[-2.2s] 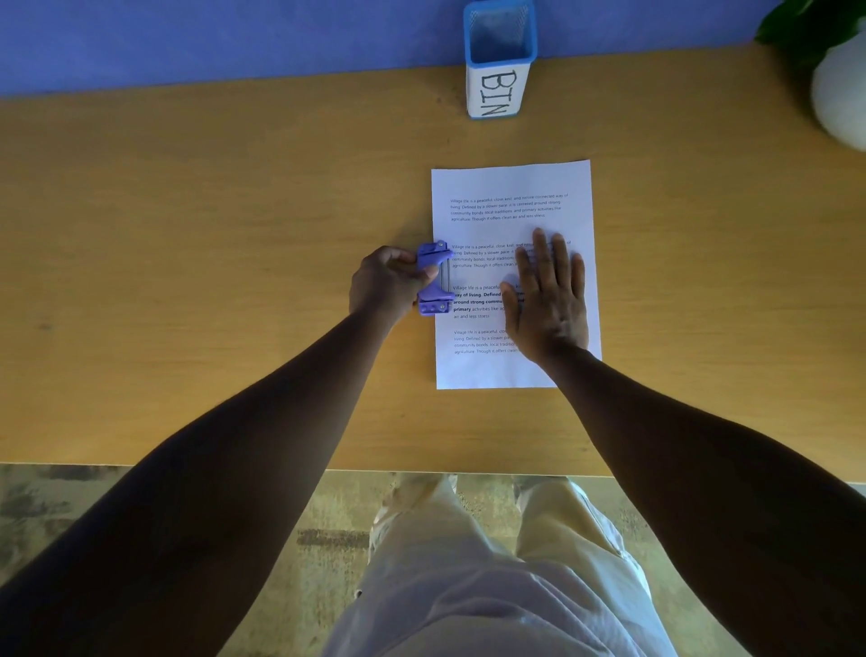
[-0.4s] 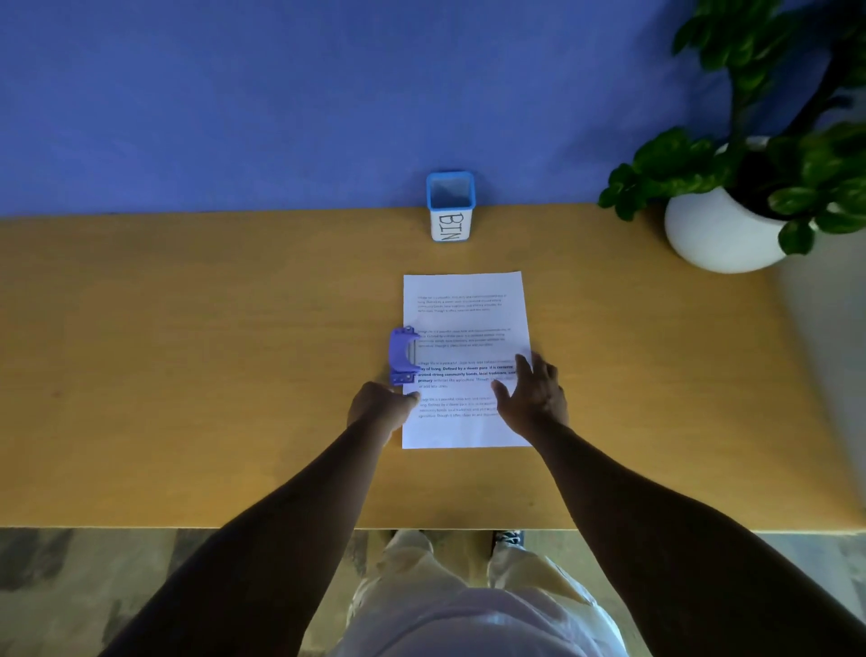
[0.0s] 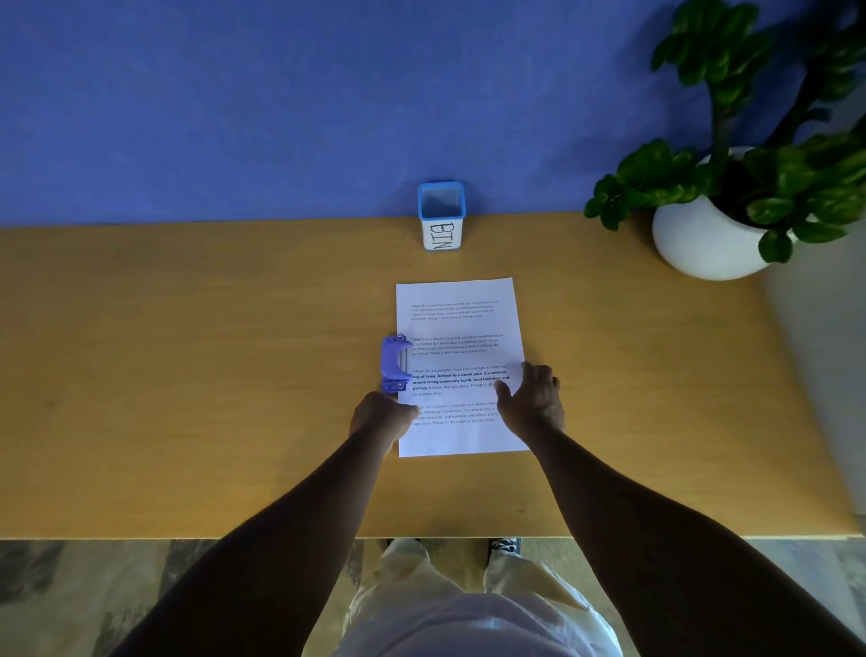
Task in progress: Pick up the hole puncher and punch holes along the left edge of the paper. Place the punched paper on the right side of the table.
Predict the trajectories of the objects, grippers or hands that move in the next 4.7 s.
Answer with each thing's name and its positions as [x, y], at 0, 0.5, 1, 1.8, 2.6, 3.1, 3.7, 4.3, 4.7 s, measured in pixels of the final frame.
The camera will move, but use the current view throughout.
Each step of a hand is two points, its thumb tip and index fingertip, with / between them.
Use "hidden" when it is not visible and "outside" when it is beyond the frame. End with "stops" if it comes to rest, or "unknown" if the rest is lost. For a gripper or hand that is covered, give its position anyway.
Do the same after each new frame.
printed white paper: [460, 366] [477, 368] [488, 364] [487, 335] [492, 319] [496, 325] [493, 330] [512, 344] [527, 347]
left hand: [417, 408]/[400, 408] [429, 406]/[424, 403] [450, 395]/[453, 384] [433, 369]/[442, 354] [425, 340]/[421, 347] [429, 341]/[429, 356] [420, 299]/[420, 318] [444, 343]/[448, 353] [462, 347]/[463, 361]
right hand: [499, 381]/[525, 366] [518, 386]/[542, 372] [533, 382]/[556, 375] [540, 355]/[536, 351] [548, 343]/[545, 329] [555, 347]/[552, 333] [553, 352]/[549, 338] [566, 357]/[561, 345] [585, 366]/[576, 351]

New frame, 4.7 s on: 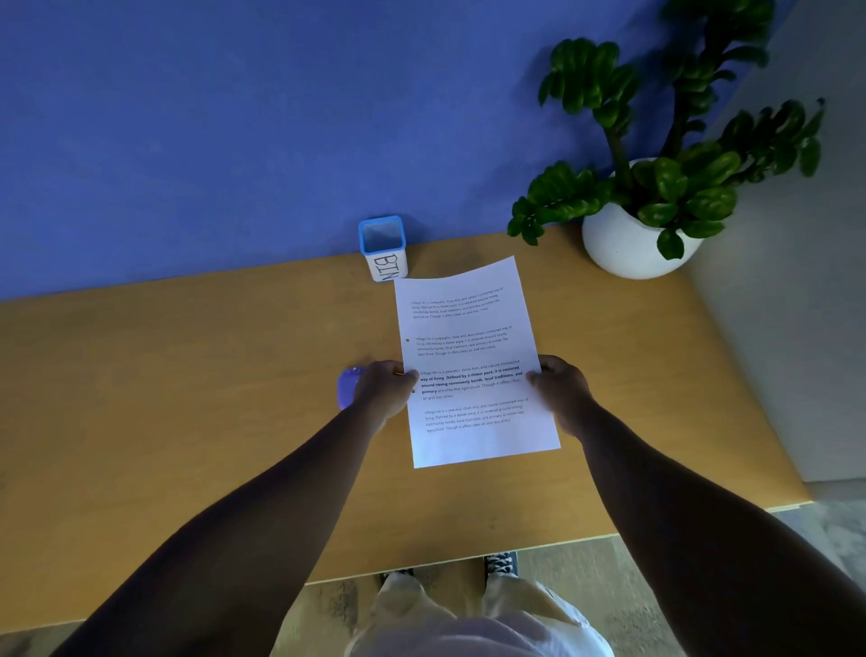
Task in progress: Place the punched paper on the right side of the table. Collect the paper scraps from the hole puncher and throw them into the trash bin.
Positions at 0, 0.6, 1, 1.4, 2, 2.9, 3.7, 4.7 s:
printed white paper: [474, 363] [514, 335] [537, 314] [537, 308] [536, 303] stops
left hand: [413, 371]/[416, 385] [463, 339]/[462, 345] [489, 318]/[489, 323] [489, 308]/[486, 312] [483, 304]/[480, 296] [477, 315]/[469, 295] [425, 340]/[415, 319] [335, 380]/[336, 391]
right hand: [532, 374]/[522, 361] [582, 345]/[561, 331] [598, 317]/[586, 306] [600, 305]/[590, 297] [599, 298]/[592, 291] [592, 301]/[596, 294] [492, 319]/[499, 303] [407, 384]/[416, 359]

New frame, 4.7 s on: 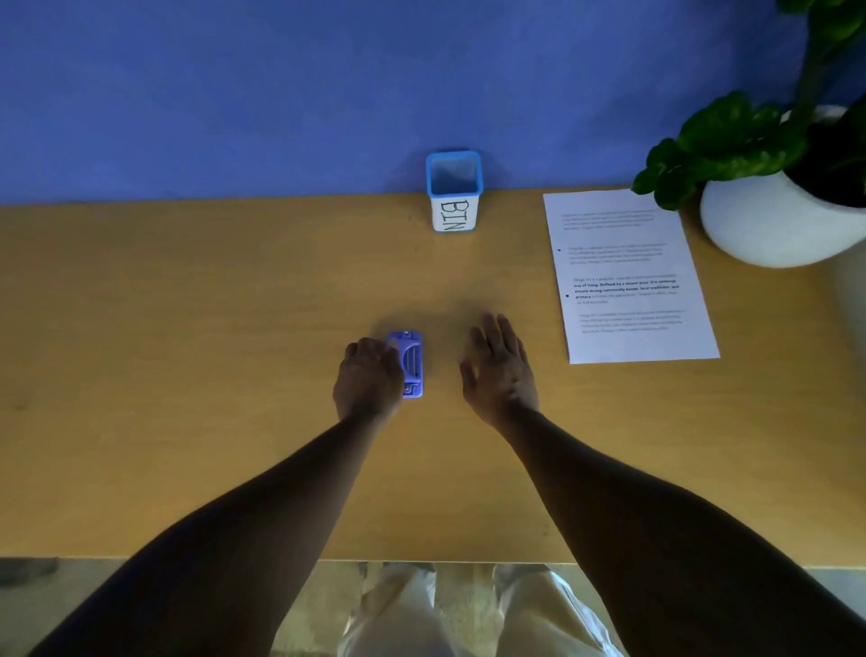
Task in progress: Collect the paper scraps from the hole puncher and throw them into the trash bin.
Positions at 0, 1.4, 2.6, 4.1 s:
purple hole puncher: [406, 363] [289, 348] [268, 355] [268, 355]
left hand: [383, 343]/[381, 355] [258, 330]/[259, 346] [260, 328]/[243, 328] [407, 393]/[402, 382]
right hand: [465, 358]/[477, 330] [458, 365]/[476, 333] [457, 364]/[473, 339] [416, 350]/[414, 338]

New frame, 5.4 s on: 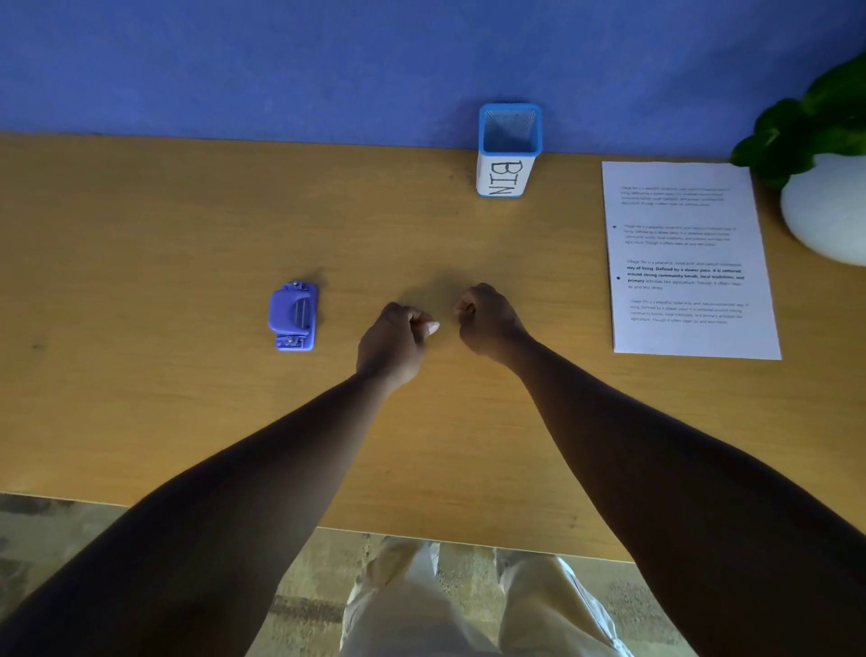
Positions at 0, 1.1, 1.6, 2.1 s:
left hand: [429, 319]/[429, 325] [503, 112]/[505, 122] [511, 121]/[507, 123] [493, 111]/[503, 95]
right hand: [465, 314]/[458, 316] [538, 131]/[529, 132] [534, 129]/[532, 124] [527, 115]/[532, 99]

